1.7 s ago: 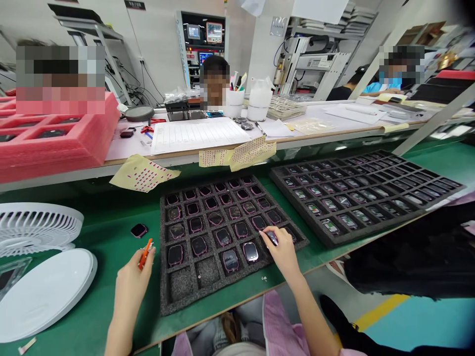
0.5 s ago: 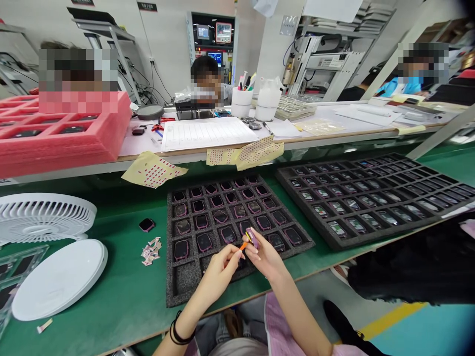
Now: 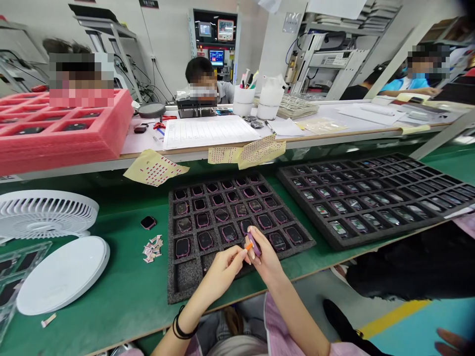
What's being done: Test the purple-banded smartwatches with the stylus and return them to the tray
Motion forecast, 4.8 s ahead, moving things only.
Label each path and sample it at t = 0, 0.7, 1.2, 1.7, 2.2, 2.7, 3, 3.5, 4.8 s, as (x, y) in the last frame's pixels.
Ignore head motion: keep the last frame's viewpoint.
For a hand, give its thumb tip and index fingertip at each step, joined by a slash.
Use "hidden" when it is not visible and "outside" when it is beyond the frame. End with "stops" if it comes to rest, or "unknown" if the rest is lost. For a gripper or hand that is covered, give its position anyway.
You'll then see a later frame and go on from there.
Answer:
orange stylus: (248, 247) (249, 250) (233, 248) (150, 248) (209, 255) (233, 253) (235, 253) (235, 254) (145, 252)
purple smartwatch: (235, 257) (235, 257) (235, 257) (235, 257) (234, 252) (239, 246) (240, 247) (241, 250) (235, 262)
left hand: (246, 250)/(249, 265) (249, 252)/(250, 271) (244, 245)/(240, 258) (157, 246)/(154, 253) (209, 254)/(214, 261) (231, 253)/(235, 270) (232, 254)/(235, 272) (234, 255)/(237, 273) (153, 247)/(154, 252)
right hand: (250, 229)/(250, 238) (248, 232)/(241, 234) (242, 232)/(244, 237) (249, 244)/(253, 245) (227, 253)/(230, 246) (234, 234)/(235, 236) (234, 235)/(235, 237) (234, 236)/(232, 238) (231, 285)/(222, 256)

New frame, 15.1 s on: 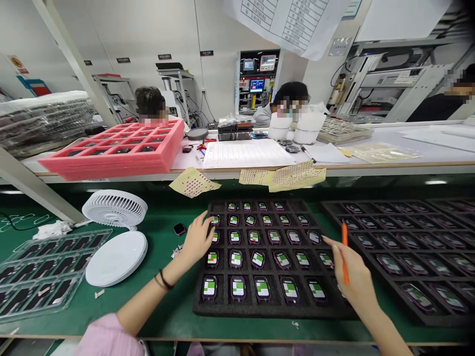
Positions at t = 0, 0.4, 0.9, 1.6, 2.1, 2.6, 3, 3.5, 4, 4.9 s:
orange stylus: (345, 253) (255, 199) (253, 199) (258, 204) (260, 200) (259, 201) (260, 202) (268, 198) (277, 193) (270, 200)
purple smartwatch: (247, 207) (247, 205) (247, 203) (254, 203) (253, 201) (252, 203) (254, 205) (267, 196) (272, 194) (263, 205)
left hand: (215, 227)/(216, 218) (227, 208)/(232, 202) (229, 211)/(233, 202) (238, 205)/(238, 198) (237, 201)/(239, 198) (240, 203)/(240, 199) (239, 202)/(241, 198) (242, 209)/(242, 193) (243, 208)/(240, 194) (240, 204)/(241, 197)
right hand: (327, 249)/(319, 242) (250, 209)/(247, 203) (247, 211)/(247, 203) (254, 204)/(252, 198) (256, 200)/(250, 195) (255, 203)/(249, 196) (255, 202)/(250, 197) (267, 204)/(262, 189) (272, 200)/(268, 187) (262, 204)/(257, 197)

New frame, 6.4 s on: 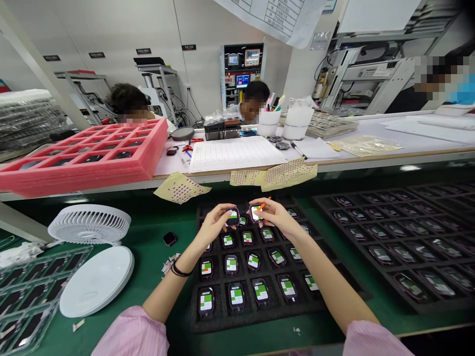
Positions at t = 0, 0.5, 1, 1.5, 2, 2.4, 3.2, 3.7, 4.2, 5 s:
left hand: (233, 211)/(236, 208) (236, 218)/(236, 204) (233, 211)/(235, 212) (238, 222)/(234, 207) (235, 212)/(233, 215) (238, 222)/(238, 207) (235, 213)/(239, 209) stops
right hand: (253, 212)/(250, 205) (255, 208)/(249, 203) (255, 209)/(249, 204) (254, 213)/(248, 203) (255, 208)/(249, 206) (253, 215)/(249, 202) (255, 209)/(252, 203) (257, 203)/(256, 204) (253, 216)/(251, 202) (256, 212)/(250, 196)

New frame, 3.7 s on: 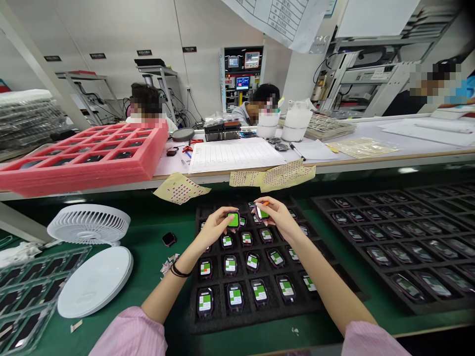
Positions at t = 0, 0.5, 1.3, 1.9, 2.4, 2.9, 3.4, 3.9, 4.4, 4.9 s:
orange stylus: (264, 204) (263, 204) (264, 204) (250, 212) (251, 219) (252, 223) (251, 225) (283, 216) (283, 219) (281, 219)
purple smartwatch: (233, 220) (233, 220) (232, 219) (239, 223) (239, 227) (240, 233) (241, 231) (237, 225) stops
purple smartwatch: (262, 212) (258, 209) (256, 207) (250, 221) (245, 225) (246, 232) (247, 229) (242, 223) stops
left hand: (236, 216)/(238, 211) (236, 216)/(237, 211) (235, 215)/(237, 210) (243, 232)/(244, 211) (238, 234)/(245, 216) (244, 240)/(251, 221) (247, 241)/(252, 222) (244, 236)/(243, 212) stops
right hand: (256, 204)/(255, 205) (253, 216)/(250, 202) (255, 212)/(250, 197) (248, 212)/(241, 207) (241, 231)/(234, 214) (244, 237)/(235, 220) (240, 240)/(235, 222) (283, 210)/(262, 217) (278, 215)/(261, 227) (275, 214)/(257, 226)

